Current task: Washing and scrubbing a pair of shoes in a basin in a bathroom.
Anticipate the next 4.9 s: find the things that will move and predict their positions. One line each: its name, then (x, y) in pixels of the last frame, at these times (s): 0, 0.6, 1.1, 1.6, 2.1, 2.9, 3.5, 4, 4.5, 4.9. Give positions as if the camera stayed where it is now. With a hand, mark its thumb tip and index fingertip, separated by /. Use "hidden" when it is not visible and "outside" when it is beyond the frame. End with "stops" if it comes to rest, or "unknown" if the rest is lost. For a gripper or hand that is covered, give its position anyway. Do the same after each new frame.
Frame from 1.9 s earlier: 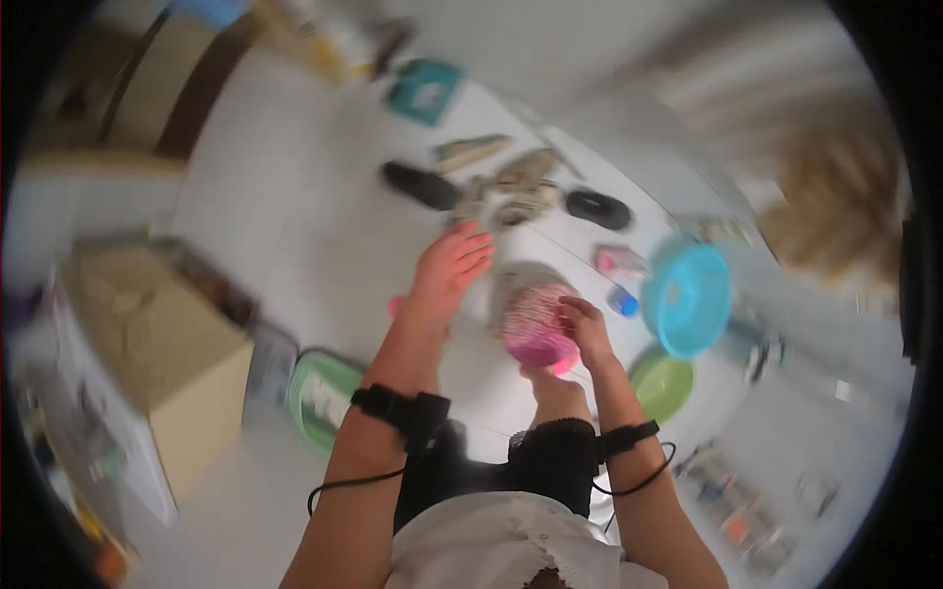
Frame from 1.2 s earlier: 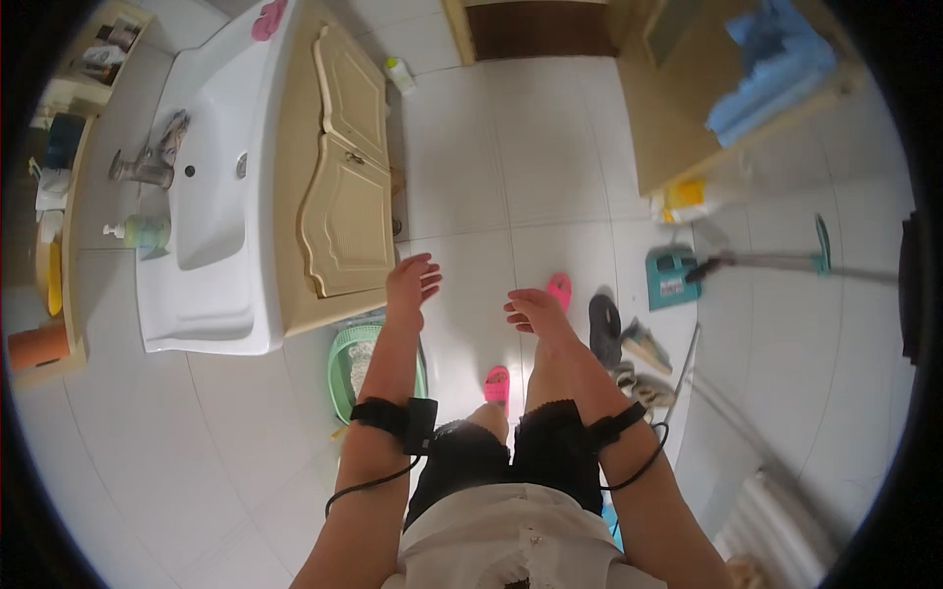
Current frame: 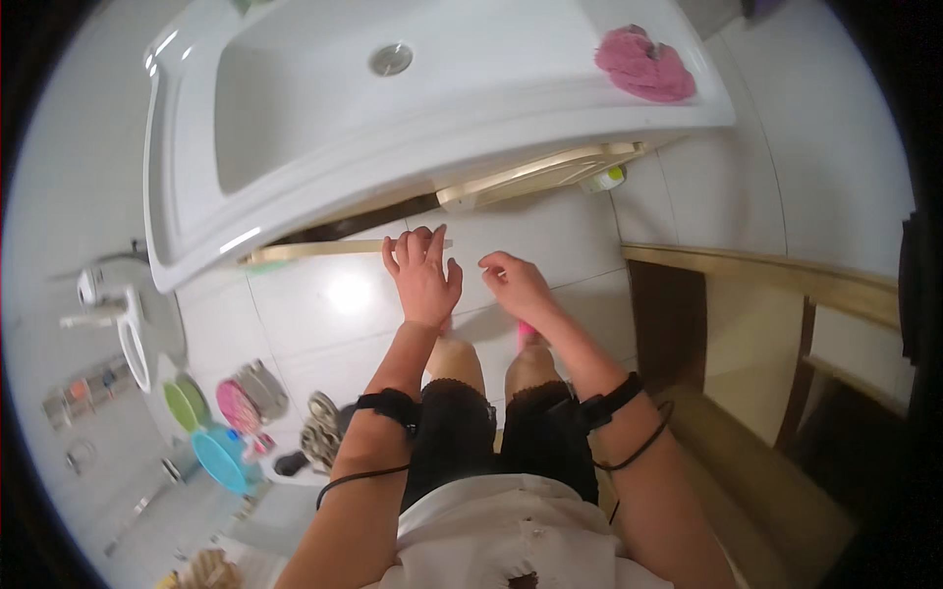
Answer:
pale green scrub brush with yellow bristles: hidden hidden hidden (394, 160) (393, 162) (358, 336) (407, 260) (252, 400) (209, 474) (212, 505)
cream cabinet door: (351, 247) (324, 321) (306, 362) (299, 364) (296, 356) (332, 276) (322, 259) (322, 259) hidden hidden
cream cabinet door: (539, 174) (539, 174) (539, 174) (539, 174) (539, 174) (539, 174) (496, 201) (323, 328) hidden hidden
left hand: (450, 267)/(440, 226) (414, 367)/(406, 366) (335, 411)/(320, 424) (335, 415)/(322, 431) (340, 404)/(331, 414) (453, 337)/(431, 305) (367, 350)/(371, 331) (258, 397)/(269, 378) (205, 466)/(207, 457) (208, 498)/(209, 492)
right hand: (488, 273)/(484, 266) (415, 253)/(412, 251) (414, 182)/(411, 174) (401, 170)/(401, 157) (418, 187)/(415, 188) (414, 308)/(404, 295) (442, 239)/(432, 224) (265, 377)/(271, 380) (186, 416)/(196, 410) (162, 393)/(167, 389)

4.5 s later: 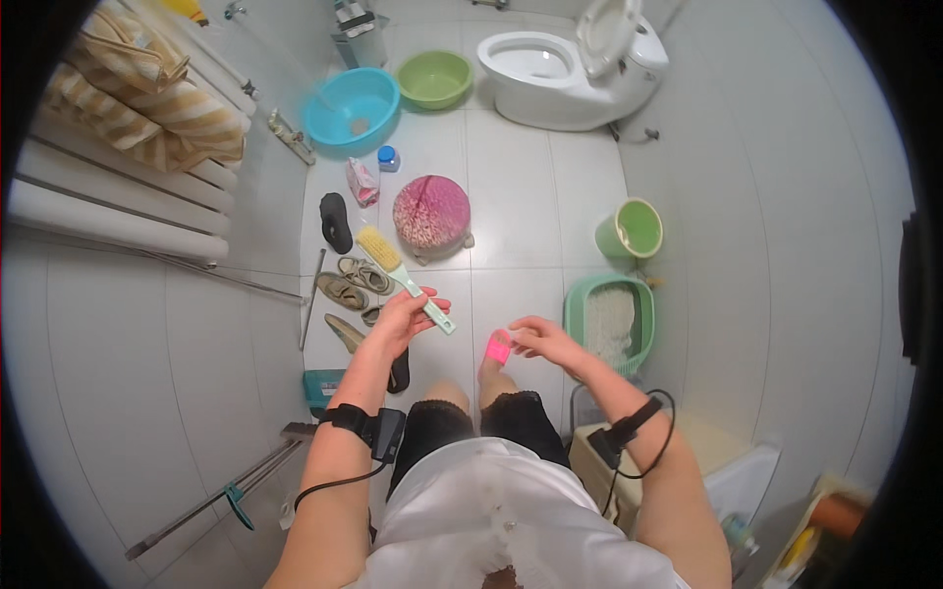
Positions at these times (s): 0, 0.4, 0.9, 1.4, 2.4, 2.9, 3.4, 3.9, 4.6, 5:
pale green scrub brush with yellow bristles: (404, 278) (334, 217) (321, 127) (317, 95) (321, 103) (311, 101) (316, 91) (322, 105) (314, 141) (327, 134)
large blue plastic basin: (351, 107) (351, 107) (351, 107) (351, 107) (351, 107) (351, 107) (351, 107) (351, 107) (361, 117) (365, 120)
left hand: (423, 290)/(433, 290) (349, 224)/(359, 226) (338, 130)/(348, 132) (334, 95)/(342, 96) (331, 104)/(336, 106) (322, 101)/(328, 102) (318, 93)/(327, 91) (332, 101)/(339, 101) (324, 153)/(323, 153) (328, 147)/(314, 145)
right hand: (517, 330)/(511, 325) (543, 260)/(541, 261) (601, 202)/(585, 205) (607, 137)/(597, 141) (502, 46)/(498, 47) unknown

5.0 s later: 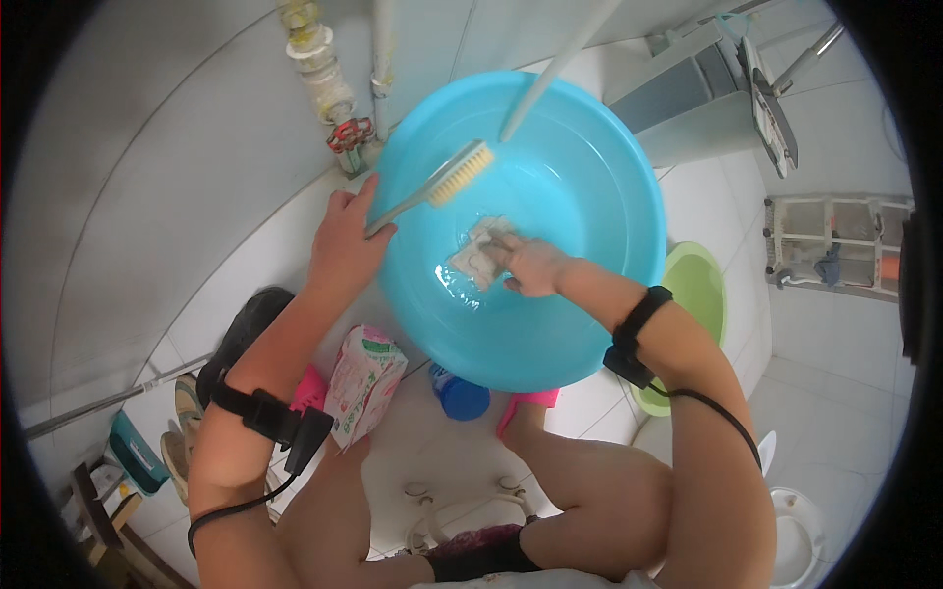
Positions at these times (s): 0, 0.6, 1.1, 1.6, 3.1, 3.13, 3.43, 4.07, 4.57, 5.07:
pale green scrub brush with yellow bristles: (427, 190) (396, 179) (397, 182) (398, 183) (419, 204) (419, 204) (399, 187) stops
small grey cleaning cloth: (483, 252) (479, 158) (535, 277) (562, 212) (468, 337) (483, 345) (623, 218) (572, 254) (426, 211) (559, 99)
left hand: (388, 228)/(373, 177) (388, 238)/(376, 177) (381, 237)/(367, 175) (390, 237)/(374, 179) (386, 239)/(369, 184) (385, 242)/(366, 184) (387, 240)/(368, 178) (389, 251)/(366, 191) (397, 249)/(367, 199) (397, 248)/(368, 199)
right hand: (504, 296)/(481, 261) (493, 198)/(472, 173) (529, 333)/(516, 280) (537, 267)/(545, 217) (476, 361)/(467, 339) (494, 368)/(484, 349) (615, 237)/(615, 225) (554, 279)/(551, 245) (426, 222)/(425, 194) (536, 98)/(550, 81)

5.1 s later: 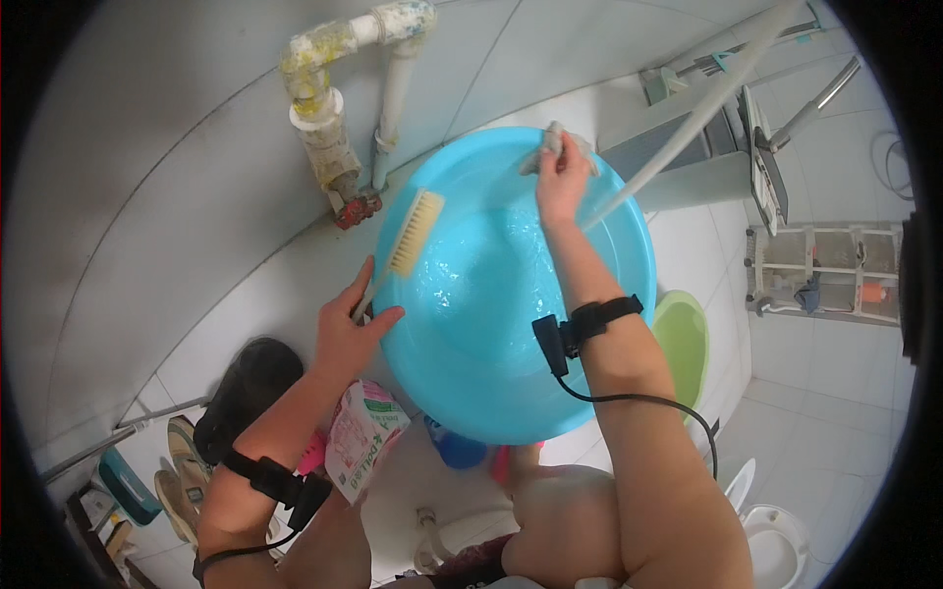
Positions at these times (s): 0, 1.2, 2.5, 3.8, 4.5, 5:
pale green scrub brush with yellow bristles: (399, 253) (415, 265) (412, 235) (402, 252) (371, 252) (365, 245)
small grey cleaning cloth: (557, 150) (499, 400) (459, 224) (435, 331) (428, 231) (474, 192)
left hand: (398, 312)/(367, 259) (384, 296)/(359, 253) (381, 276)/(358, 226) (381, 288)/(357, 250) (344, 303)/(343, 273) (345, 302)/(337, 276)
right hand: (535, 150)/(549, 132) (518, 437)/(522, 413) (460, 275)/(442, 235) (429, 328)/(434, 309) (429, 227)/(428, 205) (499, 187)/(495, 168)

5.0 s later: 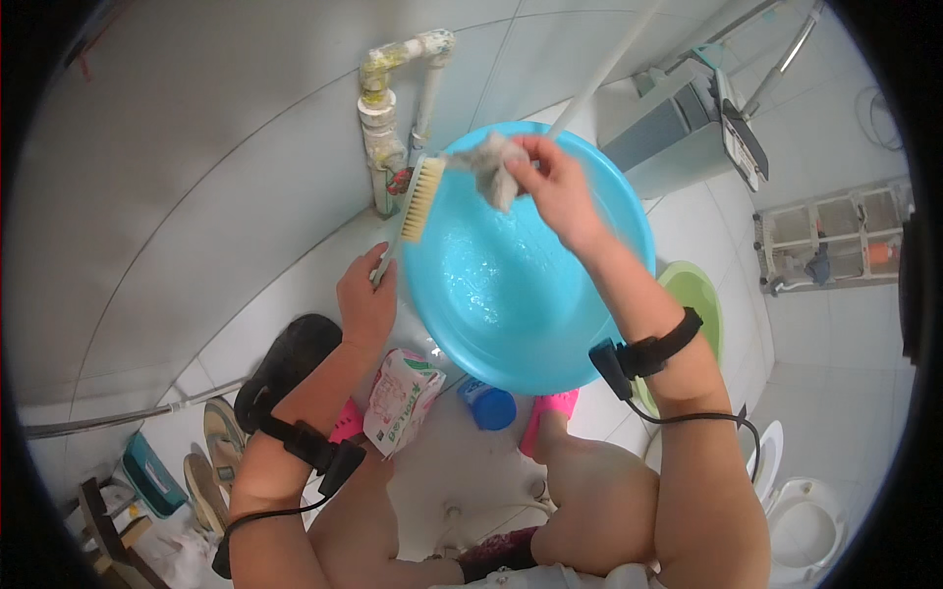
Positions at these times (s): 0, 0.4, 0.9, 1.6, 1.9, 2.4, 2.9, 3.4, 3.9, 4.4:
pale green scrub brush with yellow bristles: (407, 218) (423, 227) (416, 158) (757, 173) (794, 239) (804, 289) (766, 200) (445, 187) (413, 204) (523, 221)
large blue plastic basin: (528, 259) (535, 259) (550, 280) (683, 308) (693, 316) (709, 308) (680, 284) (564, 246) (526, 235) (547, 241)
small grey cleaning cloth: (492, 166) (612, 308) (618, 326) (639, 355) (628, 355) (633, 357) (620, 337) (633, 295) (657, 283) (616, 366)
left hand: (389, 265)/(382, 245) (434, 277)/(409, 255) (456, 265)/(420, 233) (803, 343)/(797, 279) (820, 369)/(821, 316) (818, 385)/(819, 348) (810, 346)/(801, 301) (462, 268)/(443, 248) (414, 243)/(401, 225) (600, 325)/(602, 301)
right hand: (511, 160)/(507, 149) (616, 308)/(618, 298) (630, 333)/(637, 325) (650, 363)/(650, 356) (636, 366)/(632, 358) (626, 364)/(623, 355) (631, 347)/(628, 340) (645, 293)/(644, 289) (679, 286)/(675, 274) (621, 371)/(616, 361)

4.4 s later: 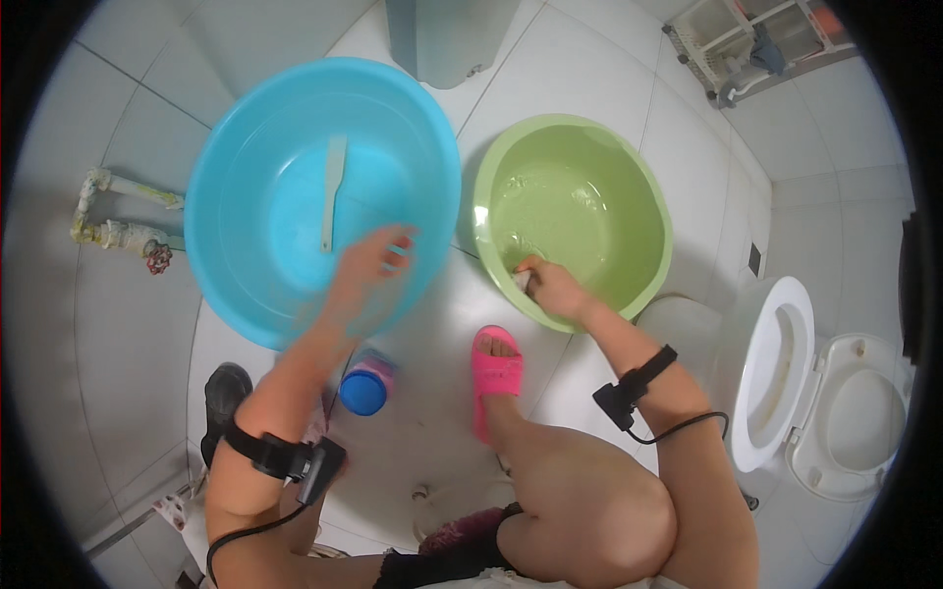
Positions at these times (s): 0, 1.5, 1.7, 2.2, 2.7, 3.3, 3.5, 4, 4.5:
green plastic basin: (572, 222) (548, 254) (548, 253) (551, 253) (553, 254) stops
small grey cleaning cloth: (522, 278) (507, 285) (523, 226) (492, 269) (542, 312) (576, 174) (497, 200) (483, 203) (465, 257)
left hand: (410, 264)/(409, 233) (465, 309)/(452, 291) (466, 310)/(453, 293) (467, 311)/(455, 291) (468, 306)/(454, 283) (468, 306)/(455, 280) (470, 305)/(461, 272) (474, 295)/(454, 259) (487, 336)/(484, 320)
right hand: (529, 282)/(521, 272) (510, 320)/(500, 289) (522, 267)/(511, 232) (509, 294)/(493, 268) (541, 336)/(534, 324) (591, 170)/(598, 172) (500, 197)/(505, 186) (478, 191)/(482, 183) (462, 280)/(461, 265)

